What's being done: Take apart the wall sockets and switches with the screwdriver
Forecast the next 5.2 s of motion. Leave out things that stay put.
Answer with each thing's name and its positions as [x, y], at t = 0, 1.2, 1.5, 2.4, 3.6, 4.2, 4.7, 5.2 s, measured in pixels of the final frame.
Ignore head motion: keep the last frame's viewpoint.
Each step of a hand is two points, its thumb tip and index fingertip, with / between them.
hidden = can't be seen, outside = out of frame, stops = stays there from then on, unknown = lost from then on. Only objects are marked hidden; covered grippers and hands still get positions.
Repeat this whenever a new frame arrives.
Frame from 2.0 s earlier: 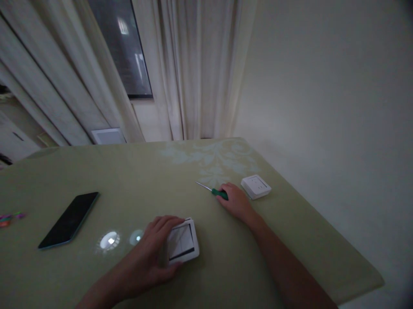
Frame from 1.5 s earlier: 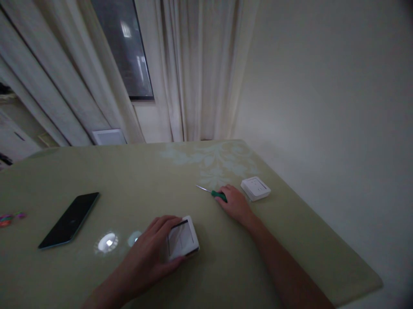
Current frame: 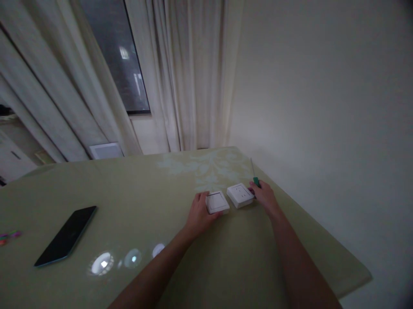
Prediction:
green-handled screwdriver: [256, 179] [186, 227] [188, 227] [190, 227] [194, 225] [236, 182] [225, 187] [206, 205]
white square switch frame: [217, 202] [222, 200] [222, 200] [222, 200] [222, 200] [222, 200] [202, 219] [156, 216]
wall switch base with dark inner plate: [217, 204] [222, 202] [222, 202] [222, 202] [222, 202] [222, 202] [202, 221] [189, 240]
white switch rocker: [220, 201] [226, 198] [226, 198] [226, 198] [226, 198] [226, 198] [206, 217] [174, 241]
white switch rocker: [213, 203] [219, 200] [219, 200] [219, 200] [219, 200] [219, 200] [197, 218] [183, 239]
left hand: [219, 213]/[212, 192] [171, 216]/[177, 216] [166, 216]/[175, 214] [170, 223]/[177, 221] [158, 213]/[163, 213] [221, 221]/[212, 191] [201, 233]/[199, 208] [159, 223]/[152, 207]
right hand: [248, 181]/[250, 178] [189, 235]/[187, 235] [190, 235]/[188, 235] [190, 232]/[188, 230] [192, 227]/[191, 227] [228, 181]/[228, 185] [219, 188]/[219, 194] [199, 208]/[202, 213]

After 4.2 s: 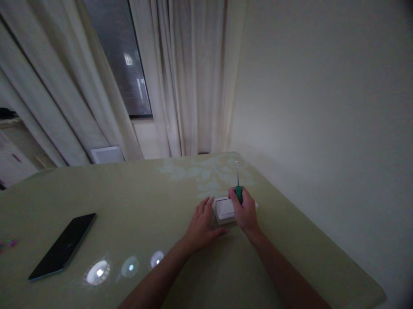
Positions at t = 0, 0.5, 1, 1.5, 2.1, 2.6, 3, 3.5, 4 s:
green-handled screwdriver: [239, 190] [228, 195] [209, 214] [204, 212] [210, 222] [212, 230] [208, 233] [207, 226] [213, 231]
white square switch frame: [225, 209] [204, 228] [156, 223] [140, 218] stops
wall switch base with dark inner plate: [225, 211] [204, 231] [191, 252] [191, 252] [177, 261] [177, 256] [180, 255] stops
white switch rocker: [229, 207] [209, 227] [176, 254] stops
white switch rocker: [221, 209] [200, 228] [160, 252] stops
left hand: [224, 231]/[214, 199] [203, 243]/[201, 216] [160, 232]/[153, 214] [170, 244]/[169, 218] [183, 275]/[187, 237] [185, 265]/[187, 235] [187, 260]/[190, 235] [190, 258]/[190, 236] [191, 258]/[190, 235]
right hand: [231, 189]/[231, 193] [222, 196]/[222, 203] [201, 217]/[204, 223] [205, 213]/[201, 211] [212, 225]/[213, 218] [212, 228]/[215, 227] [205, 223]/[217, 228] [203, 204]/[217, 217] [213, 205]/[222, 223]

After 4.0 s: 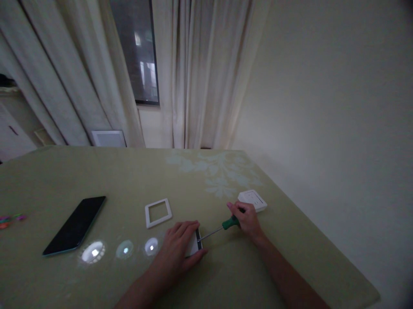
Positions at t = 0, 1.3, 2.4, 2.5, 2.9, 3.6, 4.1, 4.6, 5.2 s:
green-handled screwdriver: [226, 225] [227, 223] [227, 219] [226, 221] [222, 230] [219, 227] [221, 226] [221, 225] [218, 214]
wall switch base with dark inner plate: [193, 242] [193, 243] [187, 248] [187, 248] [192, 246] [196, 247] [193, 245] [186, 247] [191, 245]
white switch rocker: [193, 244] [193, 244] [156, 230] [155, 229] [154, 233] stops
left hand: [202, 248]/[201, 227] [204, 252]/[201, 227] [168, 233]/[166, 224] [163, 236]/[164, 224] [198, 254]/[198, 223] [199, 243]/[201, 227] [192, 236]/[197, 232] [151, 213]/[159, 210] [200, 255]/[200, 228]
right hand: [228, 201]/[234, 219] [231, 200]/[238, 217] [233, 196]/[234, 212] [232, 198]/[234, 215] [227, 211]/[235, 229] [225, 202]/[229, 221] [227, 203]/[231, 221] [227, 202]/[231, 220] [214, 192]/[225, 205]

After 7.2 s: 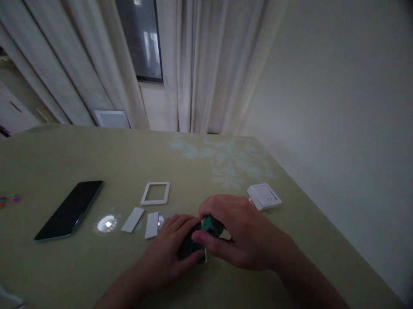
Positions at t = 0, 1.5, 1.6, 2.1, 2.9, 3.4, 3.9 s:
left hand: [201, 250]/[205, 223] [198, 258]/[204, 223] [197, 256]/[204, 224] [197, 257]/[204, 223] [198, 254]/[205, 223] [198, 259]/[204, 223] [198, 260]/[205, 225]
right hand: [193, 236]/[202, 225] [208, 225]/[210, 225] [203, 227]/[214, 227] [204, 226]/[204, 226] [204, 229]/[205, 224] [207, 231]/[203, 223] [210, 220]/[209, 221]

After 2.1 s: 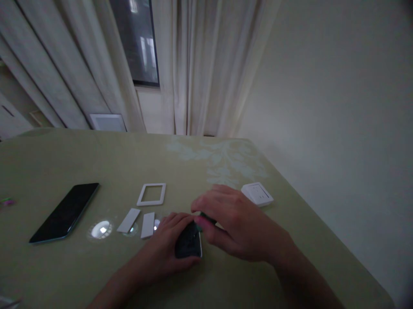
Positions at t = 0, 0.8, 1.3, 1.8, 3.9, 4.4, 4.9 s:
green-handled screwdriver: [203, 221] [205, 220] [202, 220] [201, 224] [194, 222] [196, 229] [202, 219]
wall switch base with dark inner plate: [188, 241] [189, 240] [187, 241] [186, 242] [200, 251] [200, 251] [193, 255]
left hand: [192, 256]/[199, 222] [193, 253]/[200, 222] [193, 257]/[199, 222] [194, 258]/[200, 223] [197, 233]/[198, 237] [199, 233]/[192, 239] [198, 232]/[195, 235]

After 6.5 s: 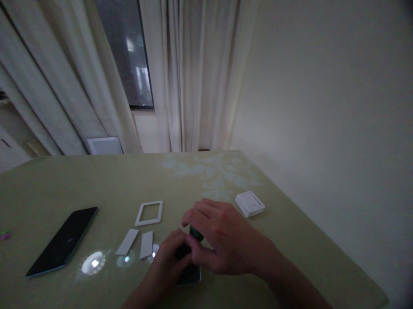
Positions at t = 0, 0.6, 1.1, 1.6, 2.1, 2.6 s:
green-handled screwdriver: [196, 233] [196, 226] [197, 229] [196, 229] [196, 226] [187, 233]
wall switch base with dark inner plate: [188, 269] [186, 267] [187, 263] [188, 265] [187, 265] [181, 264]
right hand: [187, 242]/[186, 232] [183, 230]/[190, 222] [183, 235]/[192, 228] [181, 239]/[191, 228] [183, 227]/[185, 222] [176, 244]/[179, 231]

